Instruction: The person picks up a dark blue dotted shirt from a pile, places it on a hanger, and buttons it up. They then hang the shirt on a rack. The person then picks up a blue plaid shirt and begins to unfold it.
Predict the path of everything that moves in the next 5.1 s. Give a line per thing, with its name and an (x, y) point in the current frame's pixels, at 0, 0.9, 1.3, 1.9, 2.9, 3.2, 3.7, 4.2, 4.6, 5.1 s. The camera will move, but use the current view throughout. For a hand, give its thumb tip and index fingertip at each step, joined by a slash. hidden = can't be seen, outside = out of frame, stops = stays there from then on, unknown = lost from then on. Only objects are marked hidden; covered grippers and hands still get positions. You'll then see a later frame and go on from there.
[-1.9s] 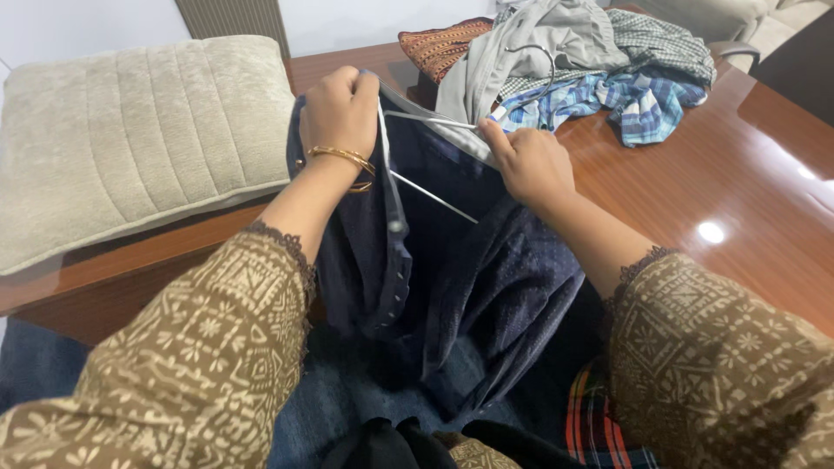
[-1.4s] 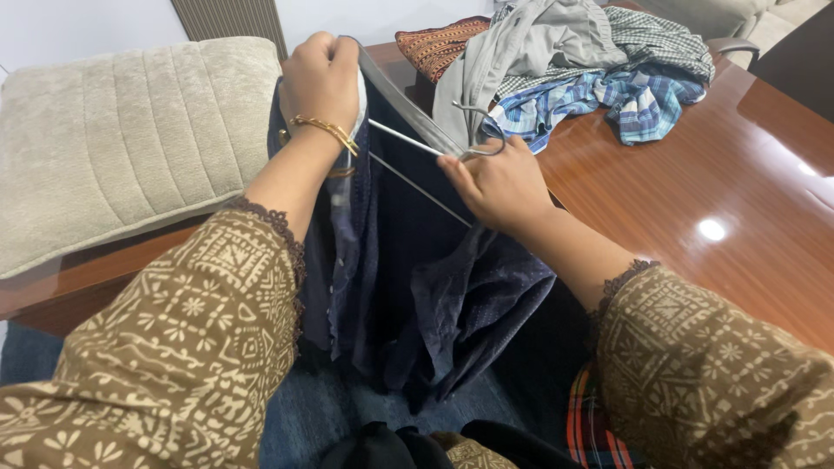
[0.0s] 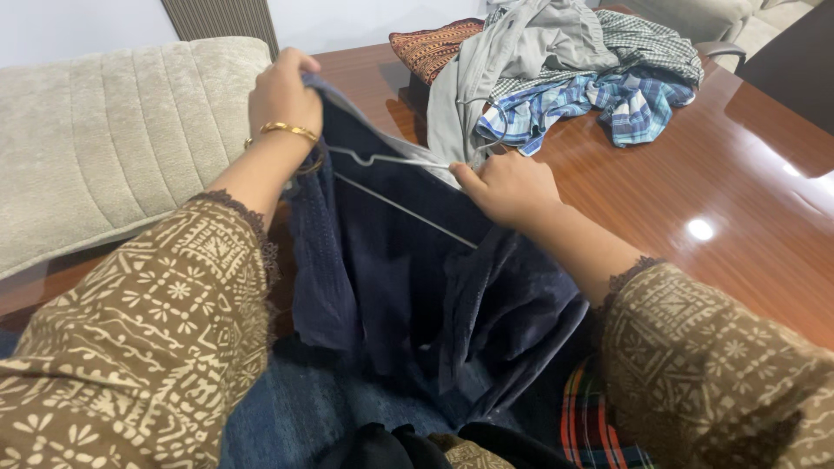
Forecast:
dark blue dotted shirt: (424, 271) (522, 262) (570, 245) (564, 266) (462, 202) (489, 195) (600, 245) (733, 277) (747, 254) (717, 253)
white hanger with metal hook: (440, 193) (585, 154) (693, 146) (666, 163) (540, 87) (575, 82) (728, 114) outside outside outside
left hand: (304, 85)/(312, 69) (531, 121)/(504, 119) (654, 86)/(616, 78) (630, 105)/(603, 96) (481, 65)/(459, 67) (534, 52)/(512, 50) (686, 66)/(645, 59) (761, 107)/(779, 78) (762, 108)/(769, 115) (814, 76)/(818, 88)
right hand: (457, 166)/(491, 194) (616, 101)/(635, 137) (759, 167)/(773, 174) (739, 200)/(742, 195) (604, 97)/(595, 106) (645, 121)/(671, 98) (822, 151)/outside outside outside outside

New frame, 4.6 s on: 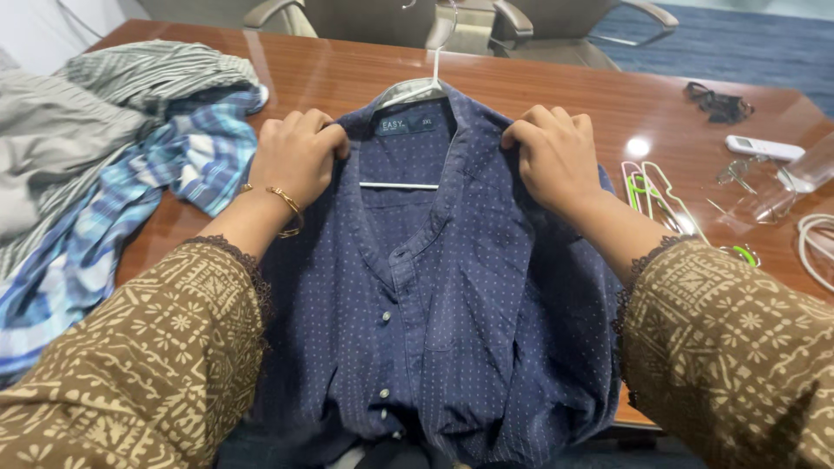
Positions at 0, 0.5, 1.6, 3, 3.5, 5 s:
dark blue dotted shirt: (430, 287) (412, 277) (439, 288) stops
white hanger with metal hook: (420, 130) (429, 107) (456, 194) stops
left hand: (329, 149)/(339, 153) (341, 85)/(353, 93) (423, 254)/(425, 237) (438, 236)/(435, 235) (437, 239)/(433, 239) (442, 245)/(433, 230)
right hand: (521, 143)/(509, 150) (497, 132)/(500, 102) (443, 230)/(436, 218) (441, 239)/(442, 237) (444, 242)/(447, 243) (453, 237)/(461, 225)

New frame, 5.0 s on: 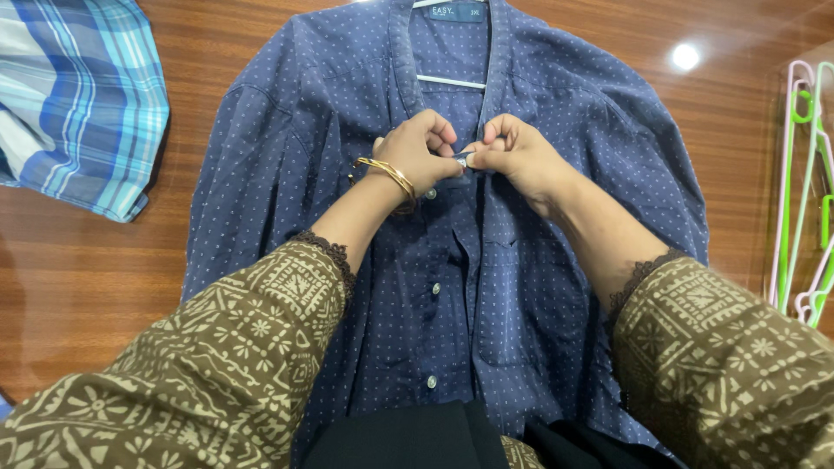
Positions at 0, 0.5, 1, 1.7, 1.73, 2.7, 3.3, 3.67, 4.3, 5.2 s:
dark blue dotted shirt: (453, 234) (453, 234) (441, 258) (445, 334) (445, 332) (447, 313) (446, 305) (445, 305) (449, 304) (440, 308)
left hand: (457, 170)/(445, 144) (458, 175)/(447, 153) (428, 282)/(417, 257) (418, 287)/(418, 274) (420, 283)/(421, 270) (448, 263)/(436, 264) (449, 261)/(438, 262) (445, 261)/(439, 262) (451, 277)/(439, 269) (422, 335)/(406, 318)
right hand: (475, 159)/(487, 141) (465, 167)/(462, 155) (446, 270)/(467, 242) (462, 305)/(486, 299) (458, 302)/(481, 293) (471, 269)/(471, 271) (460, 263)/(466, 249) (469, 264)/(475, 241) (460, 257)/(478, 243) (455, 295)/(470, 275)

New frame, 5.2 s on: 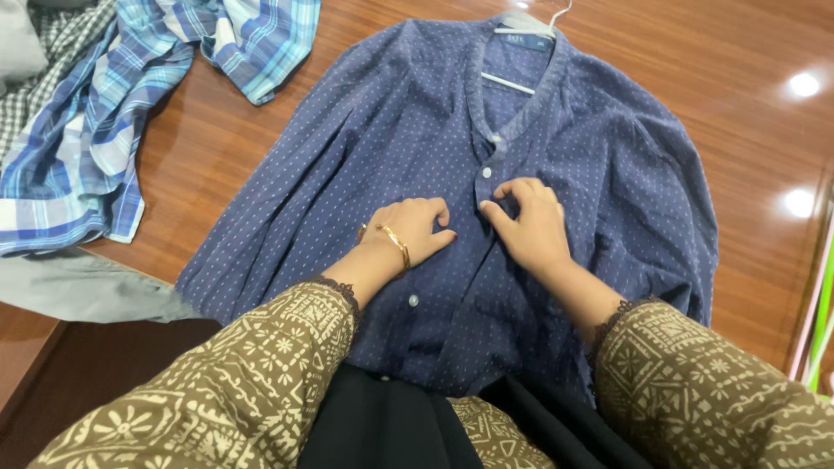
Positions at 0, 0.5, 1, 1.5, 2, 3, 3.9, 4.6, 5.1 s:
dark blue dotted shirt: (469, 219) (468, 202) (485, 194) (487, 189) (487, 189) (489, 196) (474, 236) (461, 243) (458, 240)
left hand: (450, 237)/(438, 225) (447, 211)/(438, 209) (481, 203)/(473, 205) (487, 198)/(491, 195) (498, 194)/(493, 192) (473, 225)/(459, 209) (439, 352)/(436, 289) (453, 323)/(446, 328) (472, 337)/(466, 347)
right hand: (484, 209)/(500, 195) (503, 224)/(519, 215) (505, 208)/(513, 204) (511, 203)/(495, 204) (501, 207)/(497, 213) (479, 247)/(502, 240) (490, 346)/(506, 328) (482, 370)/(499, 372) (509, 345)/(533, 338)

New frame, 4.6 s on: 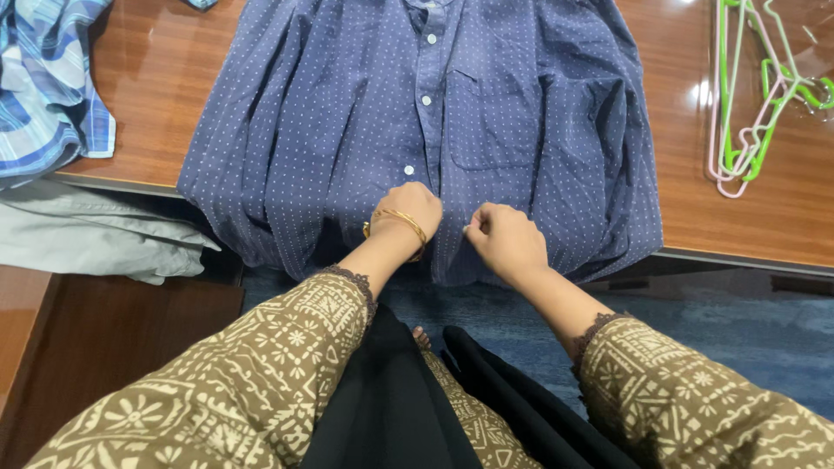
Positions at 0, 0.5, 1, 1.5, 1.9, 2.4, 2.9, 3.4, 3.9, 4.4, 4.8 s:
left hand: (433, 195)/(427, 206) (452, 204)/(447, 217) (465, 204)/(456, 209) (440, 201)/(441, 217) (418, 181)/(413, 178) (416, 169)/(416, 174) (438, 166)/(439, 162) (433, 172)/(438, 168) (440, 162)/(437, 171) (433, 171)/(428, 174) (433, 171)/(426, 167)
right hand: (465, 231)/(481, 232) (487, 205)/(509, 197) (504, 202)/(510, 211) (554, 190)/(559, 204) (457, 185)/(469, 174) (441, 179)/(454, 174) (451, 165)/(449, 170) (443, 173)/(440, 175) stops

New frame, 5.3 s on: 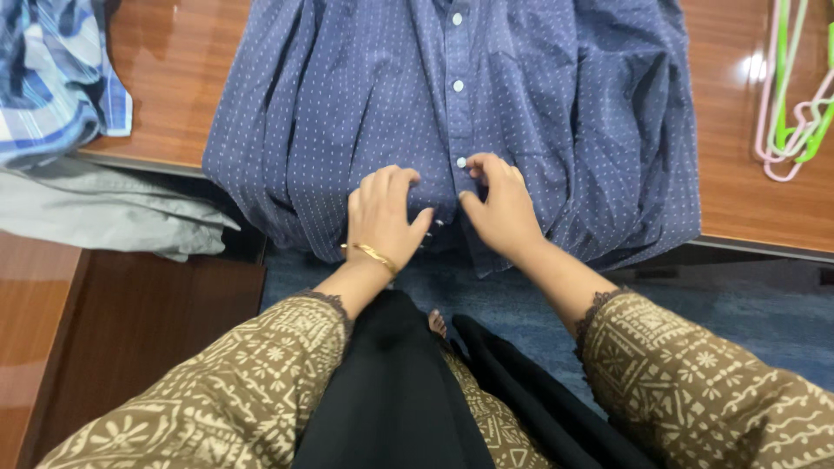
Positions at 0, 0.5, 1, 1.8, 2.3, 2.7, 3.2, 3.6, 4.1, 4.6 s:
dark blue dotted shirt: (457, 98) (448, 72) (451, 56) (450, 23) (439, 52) (438, 58) (442, 60) (440, 55) stops
left hand: (428, 213)/(414, 177) (417, 161)/(397, 113) (421, 63)/(398, 11) (430, 46)/outside (408, 142)/(406, 116) (406, 121)/(406, 112) (419, 92)/(416, 99) (432, 88)/(432, 95) (432, 86)/(435, 92) (437, 88)/(439, 95)
right hand: (466, 196)/(472, 164) (465, 174)/(488, 122) (464, 77)/(494, 25) (457, 67)/(473, 29) (444, 177)/(469, 139) (449, 140)/(472, 133) (445, 109)/(461, 103) (463, 83)/(470, 99) (455, 95)/(451, 93) (452, 94)/(447, 88)

